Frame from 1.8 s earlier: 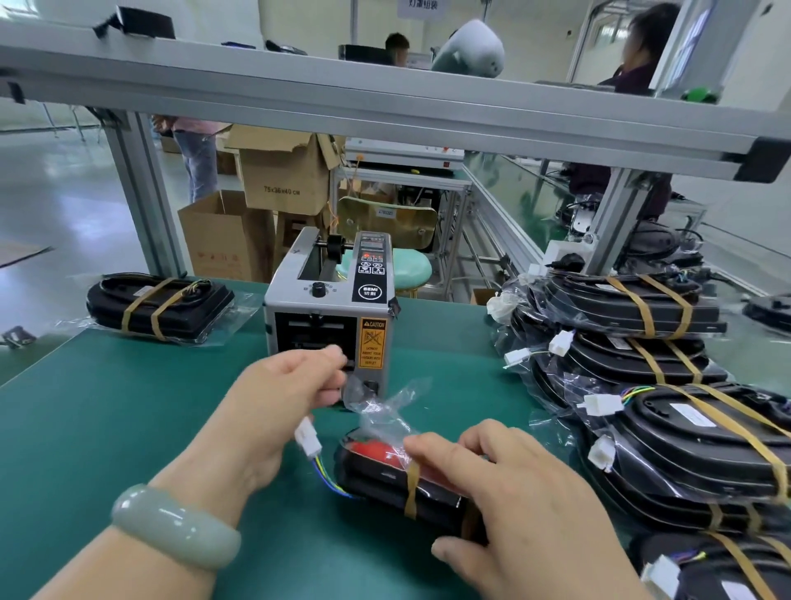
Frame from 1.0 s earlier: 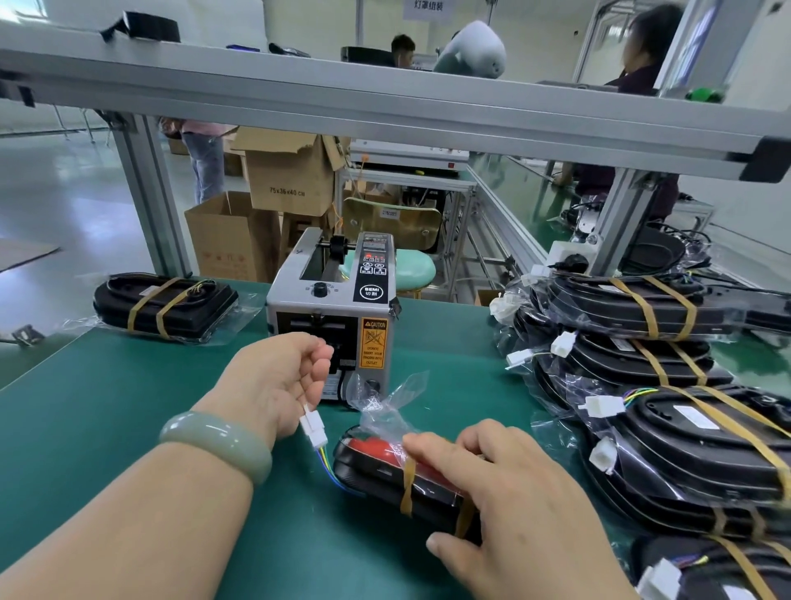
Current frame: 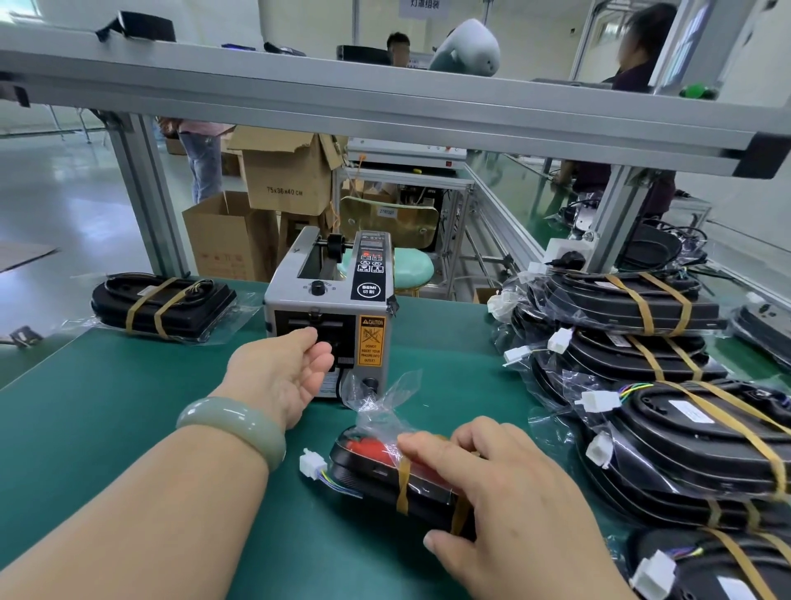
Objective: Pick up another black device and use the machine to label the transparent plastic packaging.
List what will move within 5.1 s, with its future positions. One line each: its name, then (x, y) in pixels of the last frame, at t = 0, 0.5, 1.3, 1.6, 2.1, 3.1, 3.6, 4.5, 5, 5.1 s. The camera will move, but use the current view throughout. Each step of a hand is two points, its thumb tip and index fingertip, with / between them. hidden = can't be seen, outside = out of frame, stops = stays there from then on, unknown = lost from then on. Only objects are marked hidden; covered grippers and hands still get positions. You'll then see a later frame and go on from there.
black lamp unit in clear bag with rubber bands: (408, 478) (410, 474) (410, 475) (408, 474) (409, 475) (410, 471) (418, 453) (457, 426) stops
small strip of clear tape: hidden (317, 336) (349, 444) (355, 448) (358, 452) hidden hidden hidden hidden hidden
left hand: (316, 327)/(319, 336) (308, 340)/(317, 345) (362, 462)/(371, 478) (378, 462)/(390, 475) (377, 459)/(389, 470) (347, 436)/(333, 425) (389, 420)/(368, 399) (318, 341)/(327, 347) (315, 333)/(318, 336) (314, 330)/(315, 335)
right hand: outside/(402, 450) (422, 591)/(401, 448) (421, 577)/(403, 444) (418, 584)/(401, 446) (421, 574)/(403, 443) (419, 570)/(402, 443) (425, 510)/(436, 412) (456, 485)/(473, 401) stops

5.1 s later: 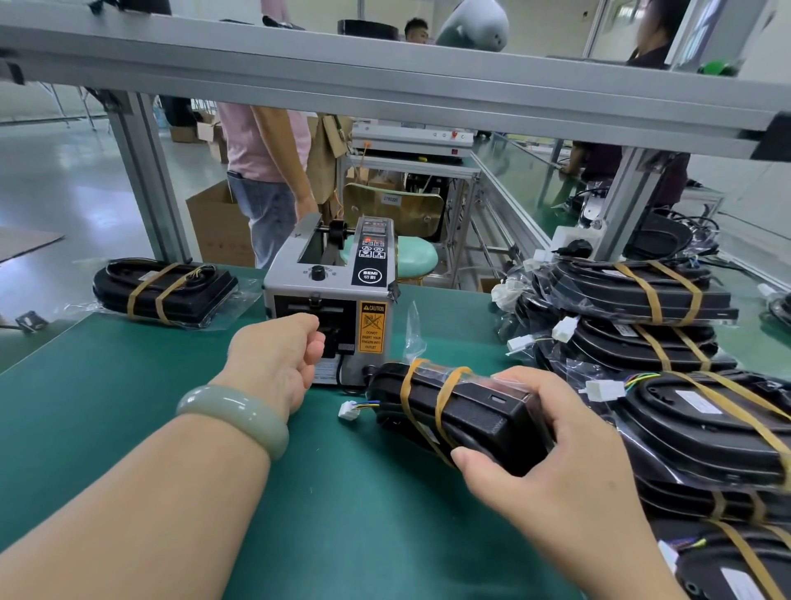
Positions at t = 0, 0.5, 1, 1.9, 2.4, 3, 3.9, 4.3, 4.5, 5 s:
black lamp unit in clear bag with rubber bands: (457, 413) (457, 415) (441, 421) (439, 419) (436, 420) (430, 419) (430, 415) (444, 424) (454, 444) (461, 429)
small strip of clear tape: hidden (330, 323) (428, 403) (447, 408) (448, 413) (441, 414) hidden hidden hidden hidden
left hand: (314, 317)/(315, 321) (324, 323)/(324, 331) (452, 406)/(434, 460) (445, 409)/(442, 464) (451, 413)/(452, 466) (441, 412)/(462, 447) (463, 412)/(428, 413) (358, 378)/(362, 428) (272, 332)/(297, 359) (350, 328)/(363, 323)
right hand: (454, 473)/(474, 388) (452, 472)/(473, 388) (427, 483)/(444, 393) (429, 476)/(443, 397) (425, 475)/(445, 397) (417, 475)/(440, 400) (414, 474)/(443, 397) (442, 479)/(458, 390) (522, 451)/(517, 374) (547, 414)/(490, 397)

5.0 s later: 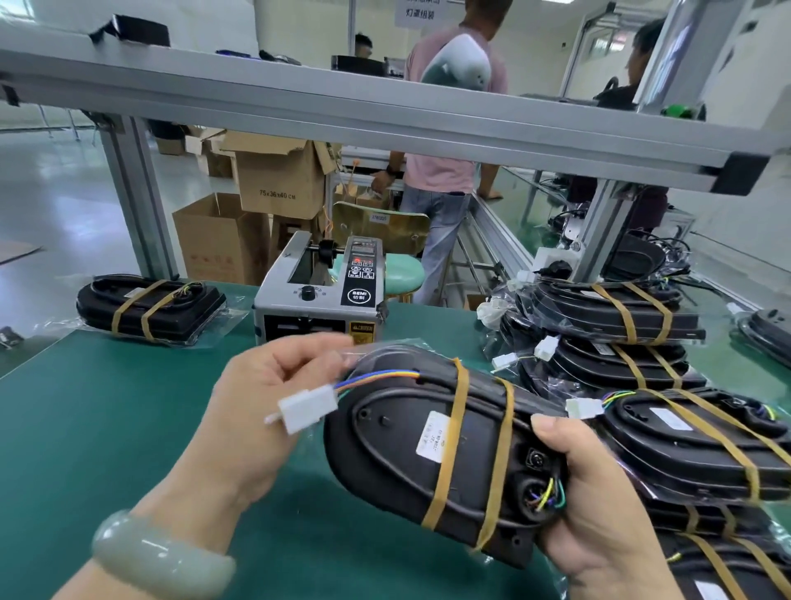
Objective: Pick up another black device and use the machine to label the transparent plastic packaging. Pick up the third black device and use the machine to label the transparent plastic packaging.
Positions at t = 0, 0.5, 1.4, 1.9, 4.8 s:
black lamp unit in clear bag with rubber bands: (447, 448) (414, 402) (123, 369) (78, 364) (100, 332)
left hand: (340, 349)/(352, 344) (338, 396)/(377, 382) unknown
right hand: (528, 432)/(475, 416) (550, 390)/(536, 394) (438, 441)/(432, 435) (427, 451)/(416, 448) unknown

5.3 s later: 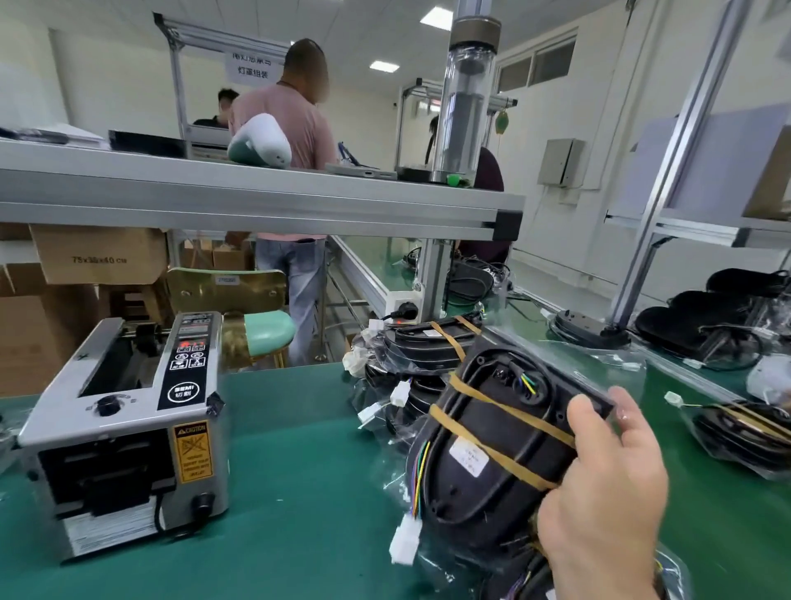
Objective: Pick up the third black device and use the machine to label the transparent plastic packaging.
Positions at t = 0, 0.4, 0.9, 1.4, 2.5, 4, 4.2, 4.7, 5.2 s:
black lamp unit in clear bag with rubber bands: hidden hidden (158, 590) (169, 591) (211, 555) (232, 556) (237, 558) (229, 557) (209, 577)
small strip of clear tape: hidden hidden hidden hidden hidden hidden hidden (114, 503) (226, 496)

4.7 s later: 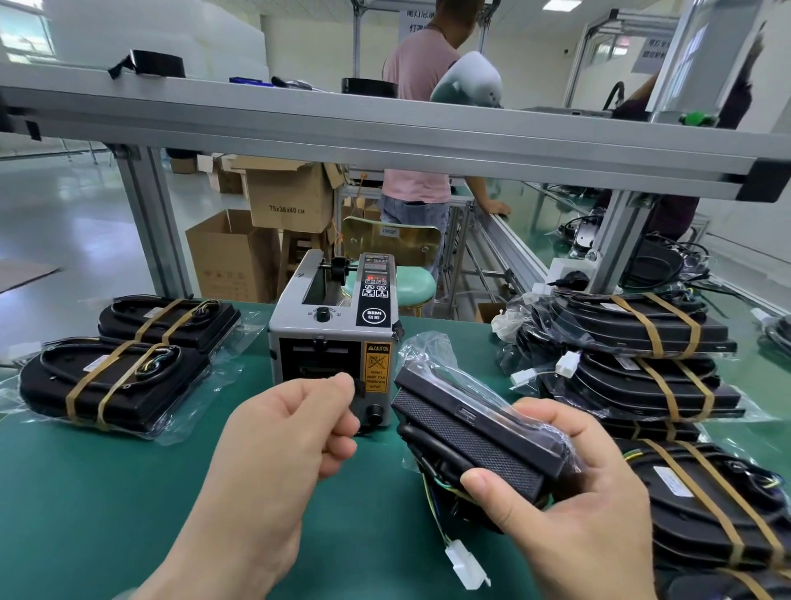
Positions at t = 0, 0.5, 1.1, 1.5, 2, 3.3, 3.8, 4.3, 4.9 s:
black lamp unit in clear bag with rubber bands: (478, 443) (469, 449) (468, 447) (466, 447) (466, 446) (425, 444) (455, 481) (436, 504) (425, 517)
small strip of clear tape: (350, 381) (435, 402) (439, 407) (440, 407) (447, 407) hidden hidden hidden hidden
left hand: (362, 371)/(356, 419) (433, 404)/(451, 419) (444, 399)/(451, 437) (441, 408)/(457, 441) (450, 408)/(457, 428) (375, 393)/(386, 379) (388, 431)/(406, 400) (402, 437)/(399, 442) (311, 387)/(311, 391)
right hand: (456, 499)/(499, 420) (436, 503)/(477, 416) (433, 503)/(479, 422) (433, 498)/(478, 416) (435, 497)/(477, 416) (447, 518)/(454, 412) (461, 532)/(458, 453) (449, 567)/(382, 458) (425, 569)/(391, 461)

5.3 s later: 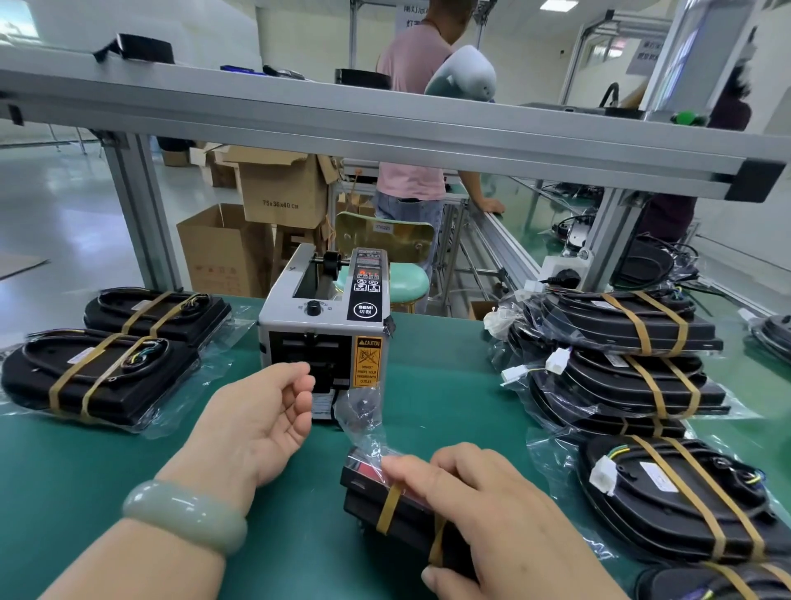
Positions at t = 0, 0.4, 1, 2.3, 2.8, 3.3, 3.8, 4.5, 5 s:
black lamp unit in clear bag with rubber bands: (412, 513) (413, 514) (412, 516) (410, 517) (411, 514) (424, 498) stops
small strip of clear tape: hidden hidden hidden hidden (326, 379) (362, 451) (371, 450) stops
left hand: (312, 367)/(313, 368) (315, 354)/(318, 360) (313, 354)/(316, 359) (308, 351)/(312, 357) (315, 362)/(325, 386) (386, 453)/(376, 452) (373, 447)/(388, 459) (366, 443)/(383, 462) (370, 439)/(382, 474)
right hand: (409, 572)/(369, 459) (411, 573)/(370, 463) (414, 575)/(373, 464) (415, 579)/(369, 476) (413, 578)/(373, 466) (417, 560)/(406, 434) stops

